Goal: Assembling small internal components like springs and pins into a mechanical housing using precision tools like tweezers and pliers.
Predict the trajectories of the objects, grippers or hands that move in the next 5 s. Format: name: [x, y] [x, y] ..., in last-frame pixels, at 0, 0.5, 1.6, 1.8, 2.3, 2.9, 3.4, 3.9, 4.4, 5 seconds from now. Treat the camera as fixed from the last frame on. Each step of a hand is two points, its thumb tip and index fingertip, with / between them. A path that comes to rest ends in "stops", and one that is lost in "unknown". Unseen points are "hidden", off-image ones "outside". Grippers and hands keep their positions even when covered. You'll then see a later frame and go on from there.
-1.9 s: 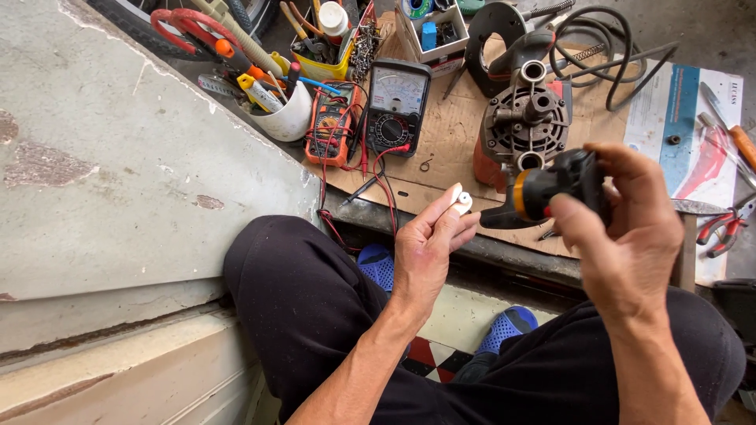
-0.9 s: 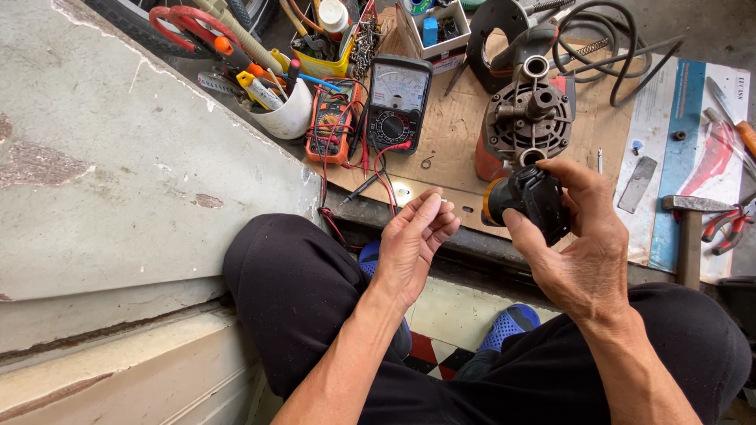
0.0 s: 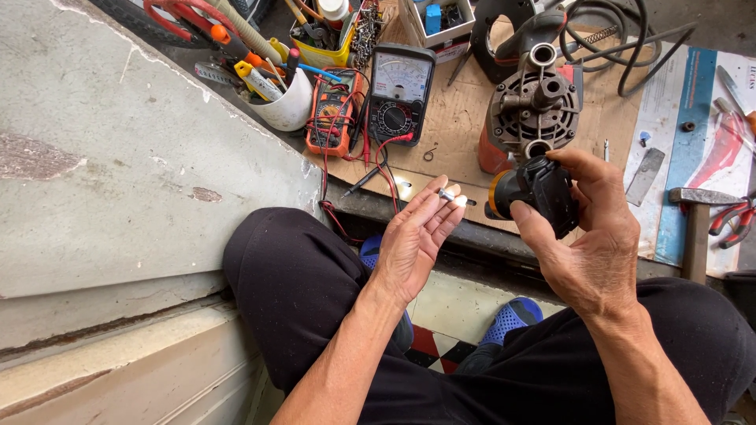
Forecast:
left hand: [433, 199]/[443, 178] [438, 202]/[445, 180] [452, 214]/[450, 194] [453, 215]/[451, 198] [452, 216]/[444, 202] [445, 215]/[437, 201] [444, 214]/[438, 202] [444, 215]/[439, 203] [445, 215]/[439, 201] [432, 200]/[438, 188]

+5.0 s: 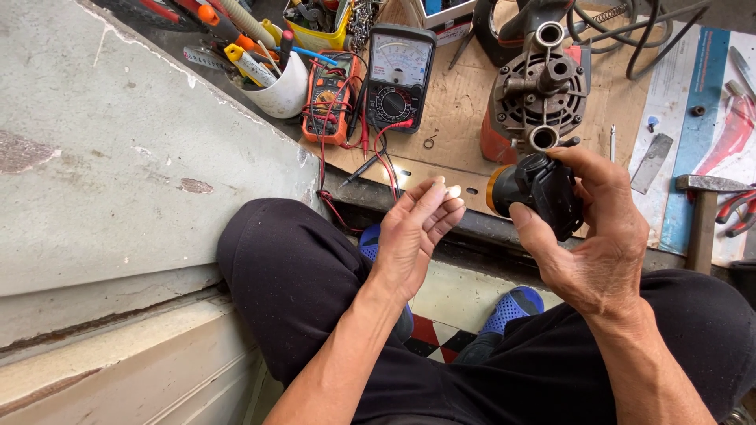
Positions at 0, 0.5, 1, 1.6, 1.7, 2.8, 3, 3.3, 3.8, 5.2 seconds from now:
black headlamp with orange rim: [535, 192] [536, 200] [548, 200] [540, 237] [542, 245] [562, 279] [564, 279] [573, 271] outside [585, 70]
small silver metal pin: [446, 191] [445, 187] [457, 189] [458, 186] [455, 186] [449, 183] [449, 183] [452, 184] [434, 167] [493, 144]
left hand: [437, 192]/[442, 180] [431, 185]/[449, 185] [462, 202]/[460, 177] [457, 196]/[450, 178] [457, 197]/[448, 178] [453, 194]/[444, 175] [452, 193]/[443, 176] [456, 195]/[446, 177] [447, 176]/[436, 157] [483, 142]/[482, 144]
right hand: [521, 214]/[563, 150] [521, 224]/[566, 160] [529, 222]/[581, 159] [508, 243]/[569, 191] [508, 250]/[572, 199] [515, 283]/[592, 233] [520, 281]/[594, 233] [529, 274]/[614, 223] outside [576, 97]/[615, 15]

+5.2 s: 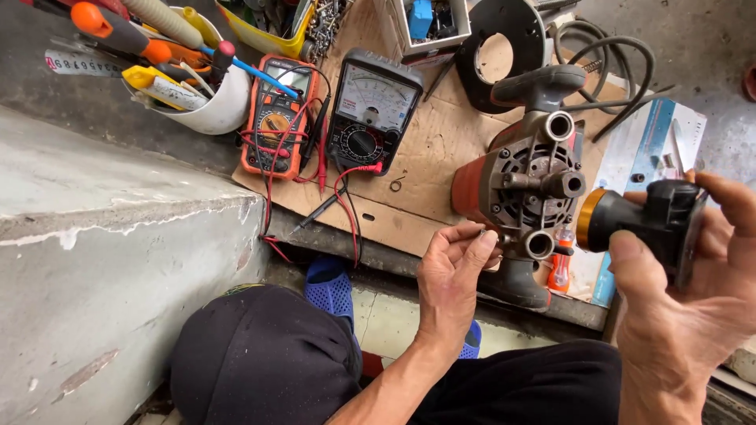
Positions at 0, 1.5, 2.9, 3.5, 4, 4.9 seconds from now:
black headlamp with orange rim: [644, 224] [682, 334] [648, 340] [648, 338] [653, 337] [656, 336]
small silver metal pin: [496, 241] [505, 253] stops
left hand: [488, 241]/[481, 231] [494, 253]/[492, 233] [497, 262]/[494, 234] stops
right hand: [621, 247]/[706, 178] [700, 351]/[738, 294] [621, 353]/[703, 304] [621, 350]/[702, 302] [628, 347]/[707, 300] [630, 344]/[717, 301]

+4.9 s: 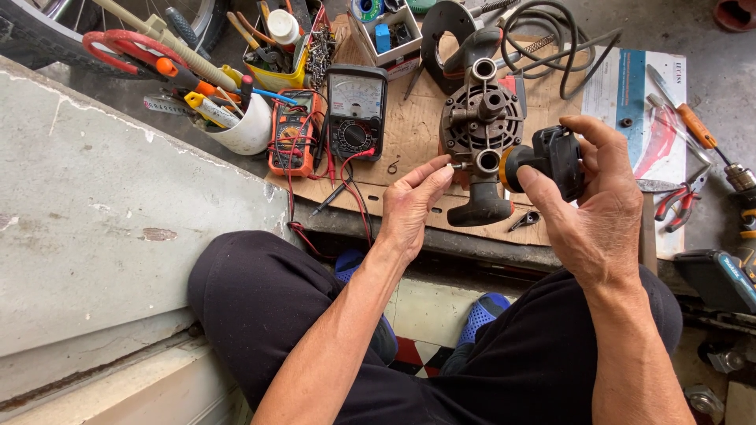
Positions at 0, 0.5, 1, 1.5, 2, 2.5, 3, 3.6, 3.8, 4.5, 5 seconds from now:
black headlamp with orange rim: [542, 165] [543, 165] [546, 165] [546, 166] [546, 166] [547, 166] [551, 169] [553, 169] [554, 170] [562, 168] [579, 170]
left hand: [445, 176]/[447, 159] [446, 176]/[447, 156] [446, 174]/[447, 157] [447, 163]/[450, 171] [449, 155]/[449, 181] [450, 162]/[446, 186] [448, 164]/[449, 173] [453, 165]/[450, 185] [448, 167]/[451, 173] [450, 168]/[448, 179] [449, 166]/[448, 178]
right hand: [529, 180]/[568, 119] [528, 182]/[569, 119] [529, 182]/[571, 120] [529, 181]/[571, 119] [528, 183]/[570, 121] [531, 182]/[572, 121] [533, 183]/[578, 122] [536, 182]/[579, 122] [537, 183]/[582, 122] [543, 183]/[591, 121] [551, 185]/[603, 124]

